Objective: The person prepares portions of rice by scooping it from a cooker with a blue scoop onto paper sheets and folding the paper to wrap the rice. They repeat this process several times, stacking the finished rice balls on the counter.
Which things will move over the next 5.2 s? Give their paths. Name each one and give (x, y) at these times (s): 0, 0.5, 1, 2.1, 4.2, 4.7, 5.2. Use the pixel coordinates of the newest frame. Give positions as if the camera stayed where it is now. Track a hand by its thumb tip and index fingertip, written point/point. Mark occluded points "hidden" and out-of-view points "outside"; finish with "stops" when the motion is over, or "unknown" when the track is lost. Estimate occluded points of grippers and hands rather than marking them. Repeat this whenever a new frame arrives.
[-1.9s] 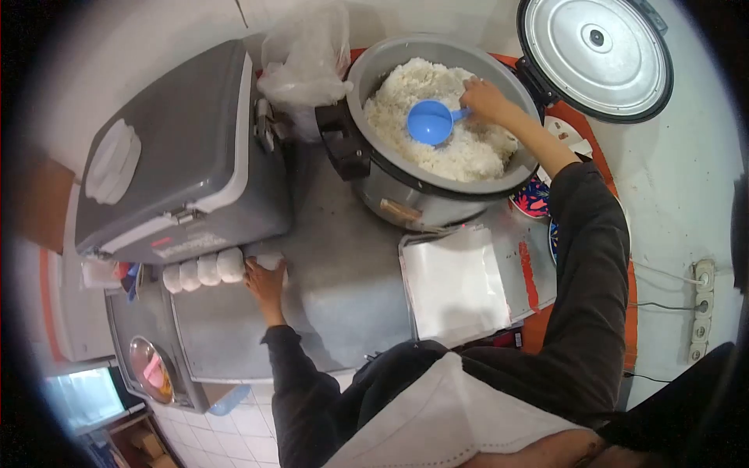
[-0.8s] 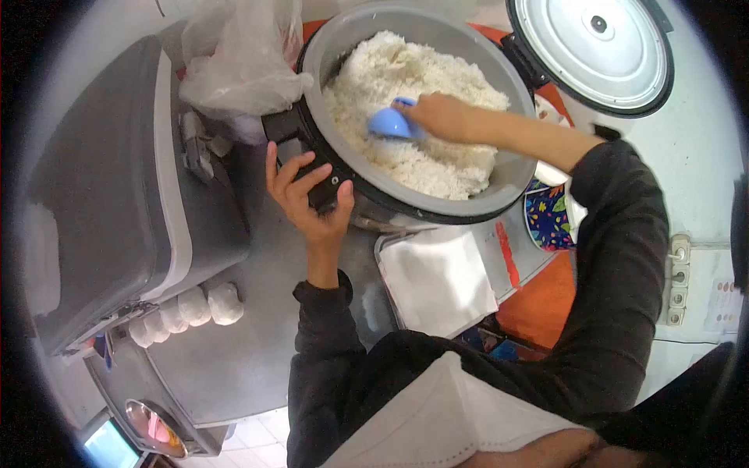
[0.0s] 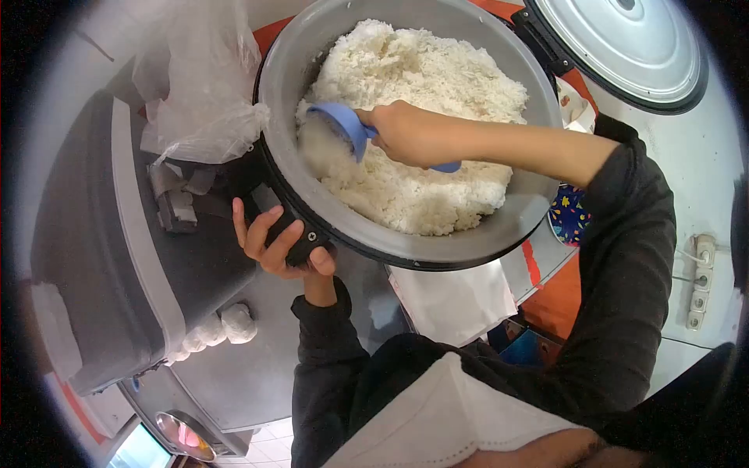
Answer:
blue plastic rice scoop: (342, 129) (363, 173) (331, 121) (360, 181) (480, 293) hidden hidden
left hand: (314, 244)/(291, 220) (320, 241)/(294, 219) (323, 240)/(295, 217) (318, 239)/(297, 215) (442, 328)/(423, 302) unknown
right hand: (382, 136)/(367, 123) (428, 169)/(362, 126) (389, 121)/(345, 87) (419, 190)/(379, 153) (509, 277)/(501, 283) unknown

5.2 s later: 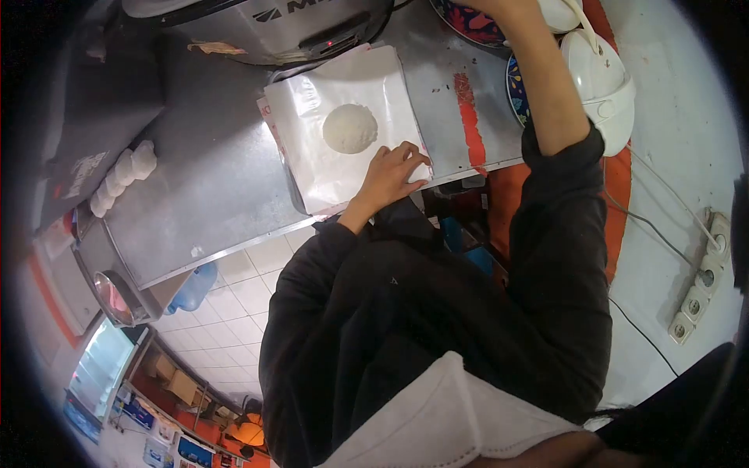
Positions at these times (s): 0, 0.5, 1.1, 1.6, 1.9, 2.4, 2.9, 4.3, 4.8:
white paper sheet for wrapping a rice portion: (349, 131) (348, 130) (347, 131) (350, 133) (351, 148) (354, 147) (353, 150) (355, 135) (351, 130)
left hand: (423, 177)/(427, 159) (420, 176)/(426, 159) (391, 154)/(398, 139) (352, 99)/(362, 88) (362, 115)/(380, 99) (372, 135)/(389, 109) (377, 145)/(386, 118) (322, 168)/(328, 143) (321, 131)/(316, 121)
right hand: outside (419, 23)/outside (367, 66)/(375, 60) (389, 94)/(392, 80) (401, 125)/(414, 111) (403, 167)/(395, 155) (405, 147)/(397, 132) (395, 130)/(381, 116) (378, 118)/(366, 106)

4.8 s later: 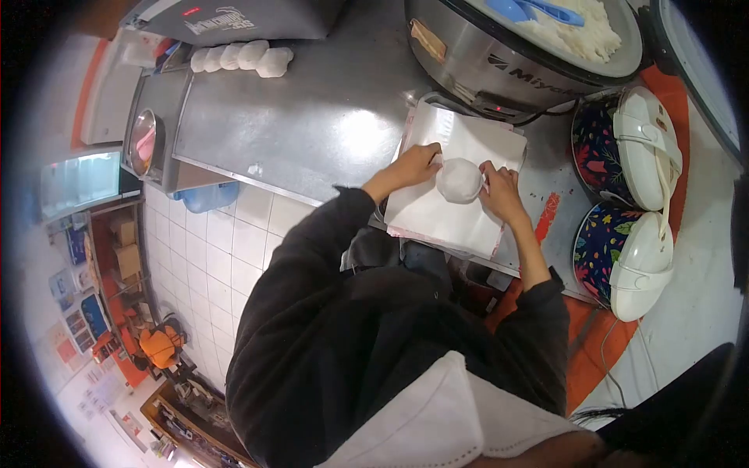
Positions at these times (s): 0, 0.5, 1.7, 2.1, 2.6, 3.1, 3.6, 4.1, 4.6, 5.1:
blue plastic rice scoop: (518, 8) (518, 8) (518, 8) (518, 8) (518, 8) (518, 8) (518, 8) outside outside outside
white paper sheet for wrapping a rice portion: (459, 180) (458, 195) (391, 164) (323, 74) (297, 50) stops
left hand: (439, 164)/(440, 153) (456, 156)/(450, 153) (399, 180)/(387, 138) (334, 84)/(313, 63) (281, 63)/(272, 50) (338, 57)/(342, 48) (364, 29)/(365, 23) outside outside outside
right hand: (484, 187)/(483, 171) (470, 207)/(476, 196) (402, 127)/(403, 124) (324, 84)/(335, 58) (306, 64)/(305, 38) (380, 57)/(386, 54) outside outside outside outside

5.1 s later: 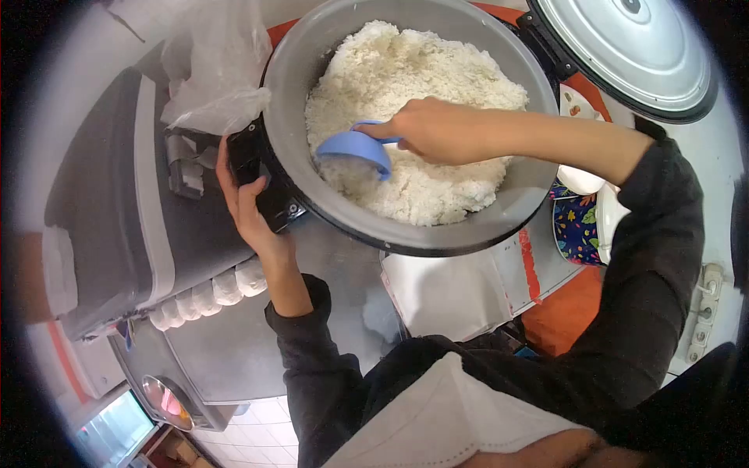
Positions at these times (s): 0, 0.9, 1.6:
blue plastic rice scoop: (357, 150) (377, 183) (476, 130)
left hand: (258, 178)/(234, 131) (258, 175)/(228, 134) (243, 175)/(226, 149)
right hand: (415, 138)/(363, 122) (443, 191)/(385, 150) (510, 195)/(465, 162)

